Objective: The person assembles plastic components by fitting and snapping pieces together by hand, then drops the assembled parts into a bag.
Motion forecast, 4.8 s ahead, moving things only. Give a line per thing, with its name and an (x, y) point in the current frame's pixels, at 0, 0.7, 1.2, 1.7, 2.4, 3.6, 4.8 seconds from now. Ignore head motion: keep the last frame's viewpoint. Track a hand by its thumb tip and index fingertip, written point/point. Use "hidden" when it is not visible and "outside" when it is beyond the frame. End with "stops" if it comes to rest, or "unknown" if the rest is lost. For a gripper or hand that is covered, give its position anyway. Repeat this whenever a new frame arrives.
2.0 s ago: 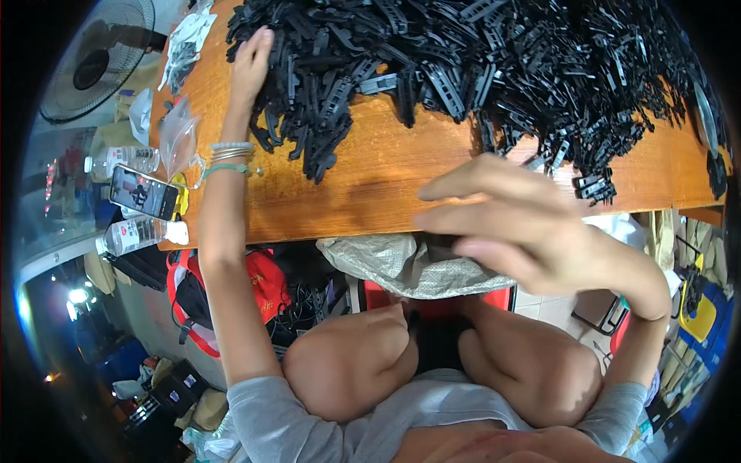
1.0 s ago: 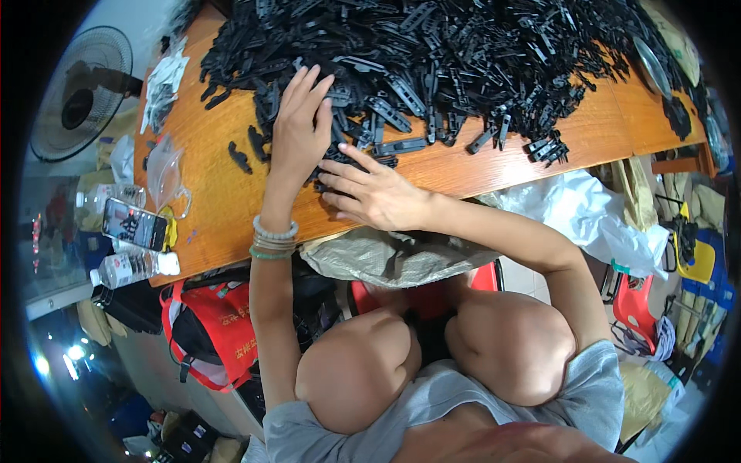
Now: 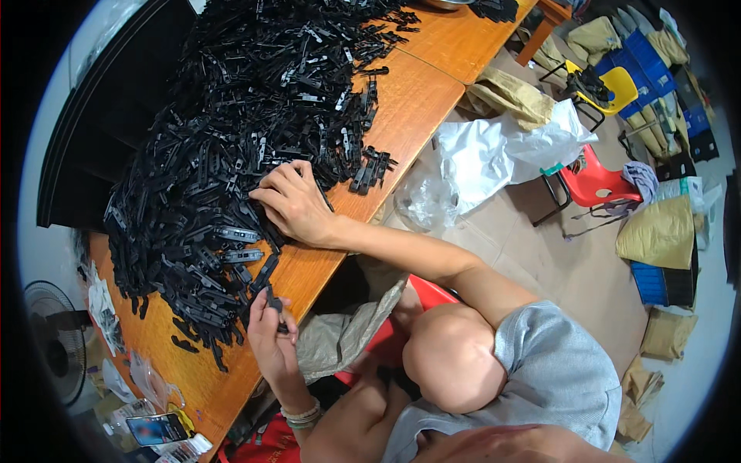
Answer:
black plastic clip cover: (276, 310) (277, 308) (304, 294) (322, 299) hidden hidden hidden
black plastic clip cover: hidden hidden hidden hidden hidden (304, 273) (310, 293)
left hand: (262, 307)/(265, 292) (286, 310)/(280, 291) (309, 306)/(297, 289) (325, 309)/(309, 293) (270, 289)/(256, 288) (314, 279)/(307, 259) (321, 306)/(305, 289)
right hand: (267, 205)/(256, 196) (288, 299)/(286, 291) (315, 297)/(300, 277) (331, 297)/(323, 285) (319, 210)/(306, 202) (327, 270)/(317, 267) (322, 292)/(313, 280)

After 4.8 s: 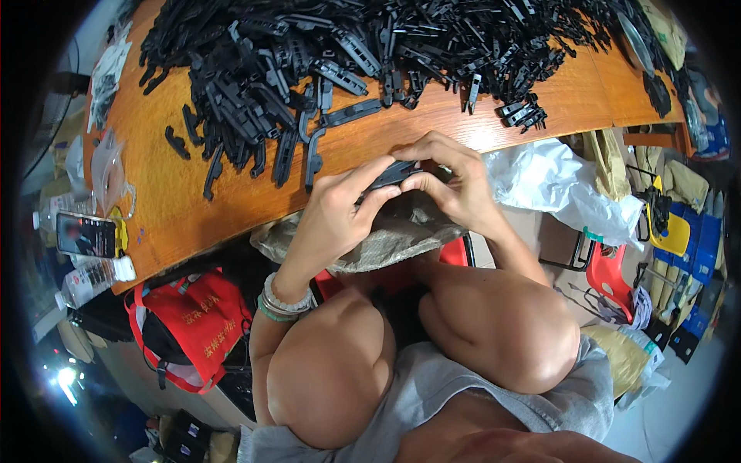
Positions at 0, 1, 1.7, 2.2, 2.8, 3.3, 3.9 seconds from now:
black plastic clip cover: hidden (306, 86) (363, 176) (389, 165) (391, 184) (387, 194) hidden
black plastic clip lever: hidden hidden (440, 106) (390, 188) (405, 192) (402, 196) hidden
black plastic clip cover: (313, 156) (313, 156) (313, 156) (313, 156) (313, 156) (313, 156) (347, 156)
left hand: (395, 195)/(390, 164) (305, 88)/(303, 78) (342, 158)/(358, 154) (371, 166)/(382, 155) (392, 204)/(388, 168) (388, 206)/(380, 175) (323, 167)/(339, 147)
right hand: (404, 181)/(404, 162) (389, 119)/(388, 108) (431, 109)/(437, 91) (399, 196)/(396, 183) (400, 198)/(399, 160) (403, 191)/(406, 170) (426, 118)/(423, 100)

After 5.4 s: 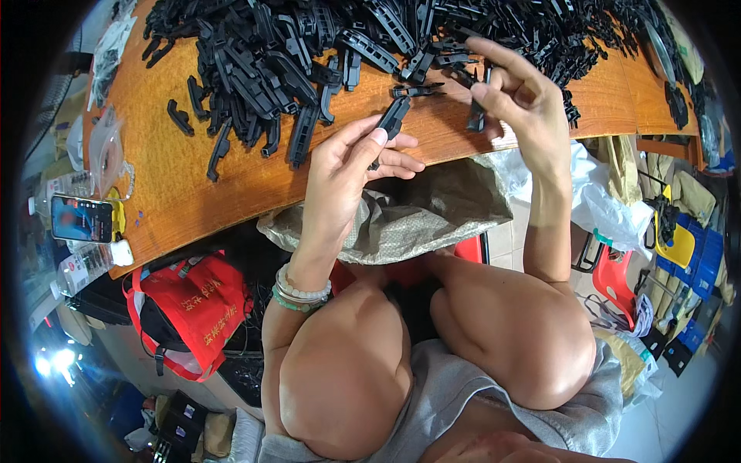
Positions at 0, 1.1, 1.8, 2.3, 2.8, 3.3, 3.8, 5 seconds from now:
black plastic clip cover: (390, 122) (414, 157) (406, 186) hidden hidden hidden hidden hidden
black plastic clip lever: (478, 104) (421, 167) (418, 187) hidden hidden hidden hidden hidden
black plastic clip cover: (302, 134) (302, 134) (302, 134) (304, 130) (326, 142) (396, 131) (398, 148) (401, 164)
black plastic clip lever: (417, 90) (417, 90) (417, 90) (419, 101) (421, 117) (407, 151) (416, 157) (419, 167)
left hand: (378, 130)/(395, 120) (411, 175)/(409, 142) (400, 162)/(379, 131) (310, 139)/(293, 127) (345, 146)/(337, 127) (376, 135)/(395, 118) (406, 167)/(398, 133) (401, 175)/(398, 156)
right hand: (472, 93)/(468, 53) (427, 172)/(425, 136) (426, 182)/(427, 161) (428, 109)/(429, 92) (428, 130)/(427, 111) (421, 155)/(416, 141) (422, 154)/(423, 123) (424, 164)/(422, 142)

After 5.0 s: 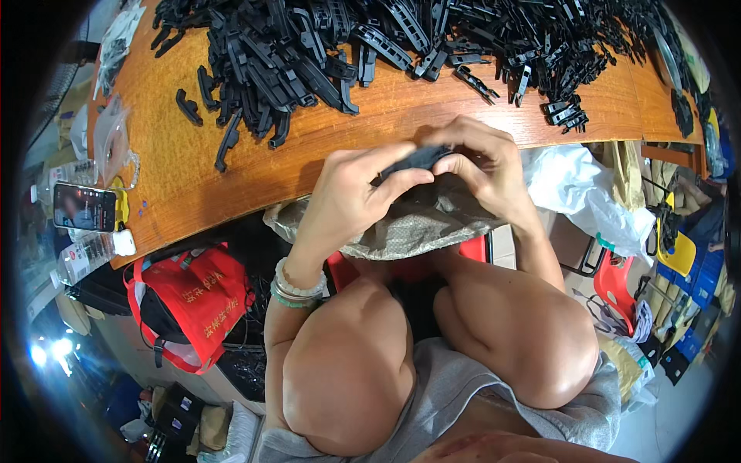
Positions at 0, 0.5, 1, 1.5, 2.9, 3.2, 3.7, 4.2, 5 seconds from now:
black plastic clip cover: hidden hidden (325, 97) (416, 128) (407, 179) hidden hidden hidden hidden
black plastic clip lever: (476, 83) (471, 92) (435, 126) (427, 148) (417, 182) hidden hidden hidden hidden
black plastic clip cover: hidden hidden (343, 65) (343, 65) (343, 65) (357, 60) (333, 77) (404, 131) (417, 132)
black plastic clip lever: hidden hidden hidden (465, 59) (465, 59) (466, 58) (462, 92) (424, 146) (424, 148)
left hand: (412, 171)/(409, 152) (321, 110)/(330, 81) (337, 108)/(321, 97) (392, 126)/(401, 113) (391, 146)/(392, 126) (341, 74)/(348, 52) (335, 90)/(314, 74) (387, 118)/(400, 107) (432, 162)/(425, 120)
right hand: (435, 161)/(433, 140) (471, 96)/(474, 84) (429, 134)/(432, 116) (436, 156)/(434, 139) (433, 166)/(427, 150) (476, 66)/(470, 52) (459, 100)/(470, 87) (443, 146)/(441, 135) (446, 142)/(445, 133)

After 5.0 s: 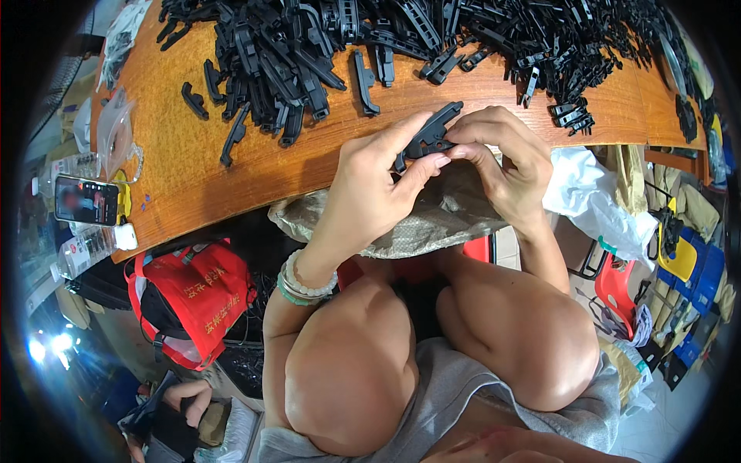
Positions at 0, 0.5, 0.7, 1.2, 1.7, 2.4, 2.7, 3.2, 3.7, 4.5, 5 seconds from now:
black plastic clip cover: (427, 131) (435, 145) (432, 143) hidden hidden hidden hidden hidden hidden hidden hidden
black plastic clip lever: (435, 146) (452, 147) (449, 147) hidden hidden hidden hidden hidden hidden hidden hidden
black plastic clip cover: (365, 82) (365, 82) (365, 82) (368, 68) (404, 109) (427, 136) (439, 140) hidden hidden hidden hidden
black plastic clip lever: (474, 59) (474, 59) (474, 59) (471, 60) (430, 138) (445, 147) (456, 140) hidden hidden hidden hidden
black plastic clip cover: (193, 100) (193, 100) (193, 100) (193, 100) (193, 100) (193, 100) (193, 100) (193, 100) (193, 100) (193, 100) (160, 103)
left hand: (441, 160)/(435, 119) (433, 162)/(434, 128) (428, 166)/(429, 133) (381, 89)/(361, 89) (391, 113)/(394, 108) (421, 158)/(428, 117) (432, 158)/(435, 121) (341, 118)/(328, 105) (80, 210)/(80, 218) (155, 119)/(152, 114) (165, 109)/(158, 101)
right hand: (456, 142)/(455, 132) (452, 149)/(454, 124) (447, 149)/(448, 125) (495, 68)/(483, 56) (445, 141)/(445, 131) (443, 147)/(450, 113) (449, 149)/(453, 120) (444, 170)/(447, 158) (445, 151)/(448, 146) (440, 148)/(441, 149) (462, 72)/(459, 58)

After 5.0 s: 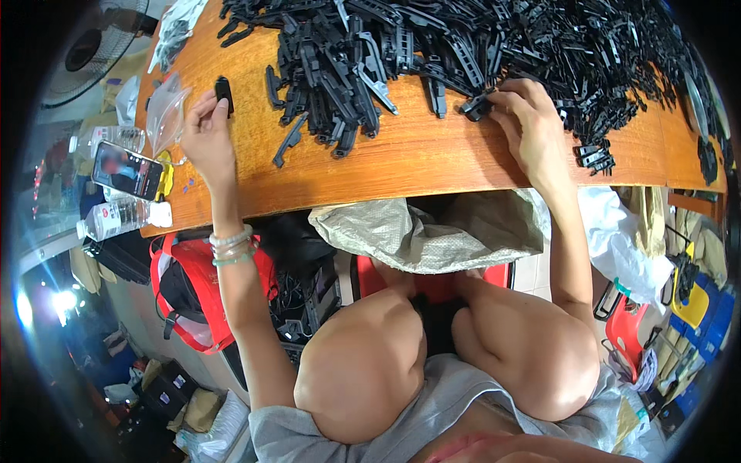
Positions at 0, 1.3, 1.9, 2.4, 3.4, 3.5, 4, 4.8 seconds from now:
black plastic clip cover: (223, 95) (465, 173) (463, 214) hidden hidden hidden hidden hidden
black plastic clip lever: (478, 108) (482, 182) (474, 216) hidden hidden hidden hidden hidden
black plastic clip cover: hidden hidden hidden (446, 88) (473, 155) (471, 157) (479, 172) hidden
black plastic clip lever: hidden (472, 104) (472, 104) (476, 129) (494, 164) (491, 166) (495, 175) hidden
left hand: (225, 101)/(219, 92) (467, 193)/(466, 164) (452, 146)/(455, 127) (426, 103)/(427, 95) (479, 179)/(473, 149) (476, 180)/(470, 153) (476, 190)/(475, 163) (432, 115)/(415, 112)
right hand: (501, 110)/(500, 97) (482, 187)/(482, 157) (491, 190)/(487, 172) (494, 130)/(495, 120) (493, 169)/(494, 152) (490, 172)/(494, 150) (488, 178)/(494, 151) (548, 137)/(559, 125)

